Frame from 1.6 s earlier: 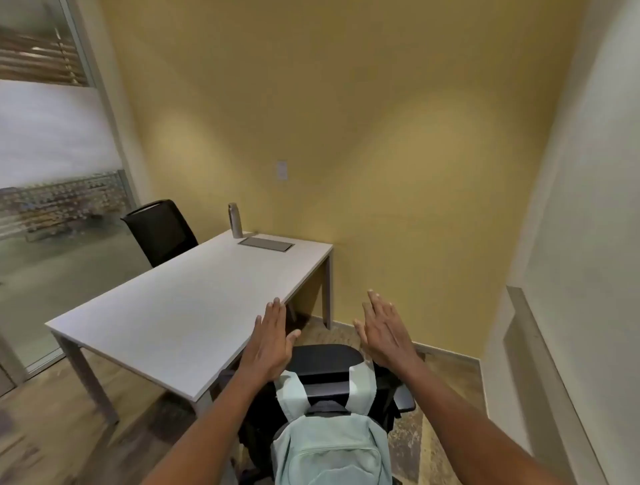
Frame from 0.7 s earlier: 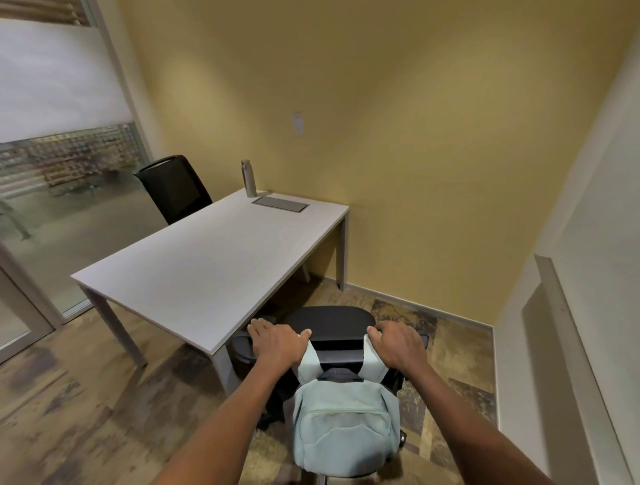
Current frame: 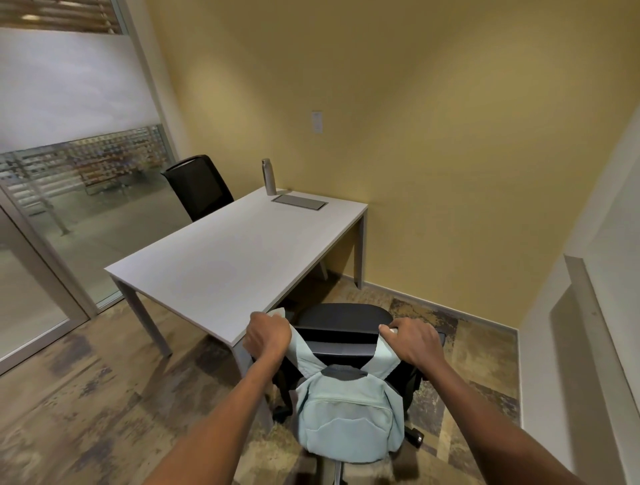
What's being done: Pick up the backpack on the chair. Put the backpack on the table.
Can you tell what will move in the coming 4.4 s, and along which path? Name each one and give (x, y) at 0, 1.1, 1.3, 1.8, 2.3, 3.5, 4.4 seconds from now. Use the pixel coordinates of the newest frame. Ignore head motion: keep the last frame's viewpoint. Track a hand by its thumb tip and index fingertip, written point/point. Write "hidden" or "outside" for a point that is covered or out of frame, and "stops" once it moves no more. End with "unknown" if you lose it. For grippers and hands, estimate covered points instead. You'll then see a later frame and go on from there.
light green and black backpack: (350, 414) (340, 418) (349, 432) (371, 437) (380, 434) (521, 462) (541, 440)
left hand: (275, 317)/(265, 324) (263, 339)/(260, 336) (277, 343)/(271, 333) (311, 344)/(307, 340) (331, 334)/(330, 328) (480, 333)/(418, 296) (571, 310)/(570, 323)
right hand: (382, 325)/(389, 329) (380, 325)/(386, 329) (381, 326)/(387, 330) (399, 328)/(408, 337) (424, 324)/(436, 331) (555, 305)/(570, 315) (575, 277)/(556, 313)

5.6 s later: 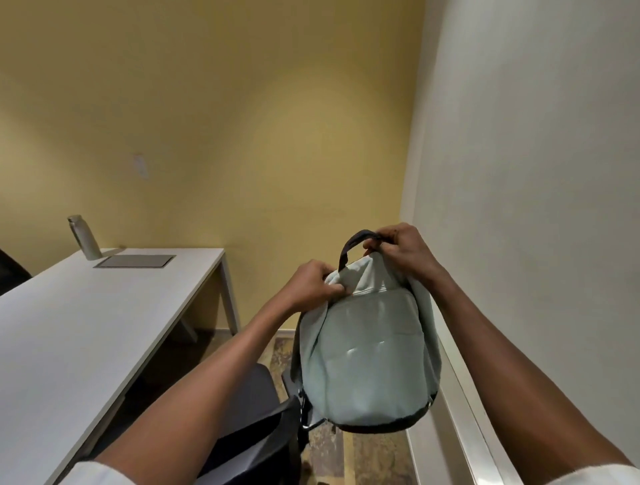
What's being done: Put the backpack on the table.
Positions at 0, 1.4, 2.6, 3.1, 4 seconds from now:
light green and black backpack: (368, 350) (308, 241) (254, 215) (218, 205) (184, 211)
left hand: (347, 288)/(339, 291) (286, 202)/(287, 207) (228, 191)/(230, 191) (191, 181)/(192, 185) (167, 186)/(165, 184)
right hand: (367, 243)/(365, 248) (310, 193)/(303, 194) (245, 196)/(251, 193) (208, 185)/(218, 183) (183, 187)/(188, 188)

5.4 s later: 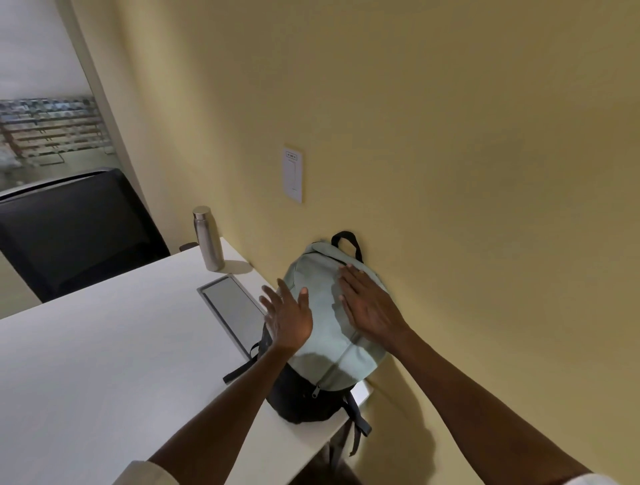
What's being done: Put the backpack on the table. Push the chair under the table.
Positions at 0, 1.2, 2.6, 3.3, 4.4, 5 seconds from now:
left hand: (303, 290)/(278, 281) (384, 451)/(346, 403) outside unknown
right hand: (344, 296)/(345, 279) (434, 424)/(439, 370) outside unknown

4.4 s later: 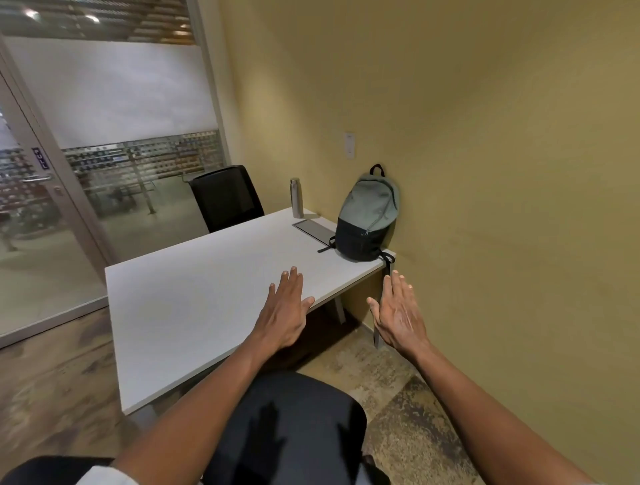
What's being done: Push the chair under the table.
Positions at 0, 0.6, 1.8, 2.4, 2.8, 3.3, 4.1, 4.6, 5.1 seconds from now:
black wheeled office chair: (285, 440) (285, 440) (285, 440) (285, 440) outside (180, 481) (251, 379) (291, 343) (309, 322)
left hand: (308, 296)/(298, 271) (236, 328)/(238, 300) outside/(111, 470) outside outside/(124, 475) outside/(198, 419) (266, 366)/(266, 337) (301, 329)/(287, 310) (316, 304)/(298, 294)
right hand: (372, 296)/(391, 276) (302, 339)/(333, 317) outside outside outside outside/(261, 427) (293, 357)/(310, 331) (321, 317)/(326, 295) (331, 294)/(329, 279)

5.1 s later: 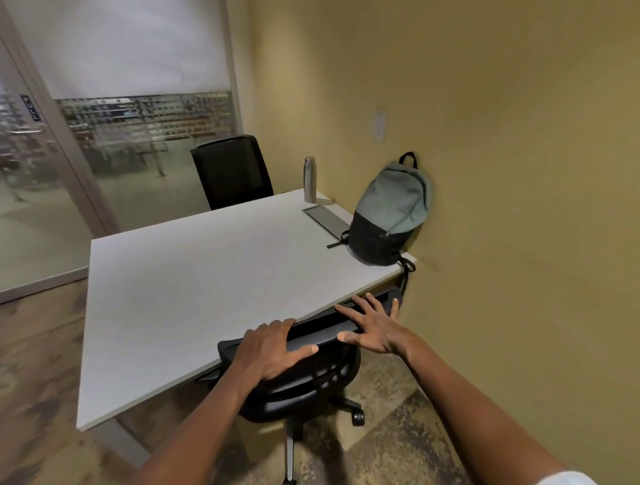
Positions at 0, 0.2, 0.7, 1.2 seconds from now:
black wheeled office chair: (304, 364) (305, 358) (309, 340) (308, 332)
left hand: (316, 346)/(294, 320) (316, 336)/(294, 313) (327, 313)/(302, 298) (324, 301)/(301, 288)
right hand: (336, 333)/(337, 304) (336, 324)/(335, 297) (343, 303)/(339, 280) (341, 292)/(336, 271)

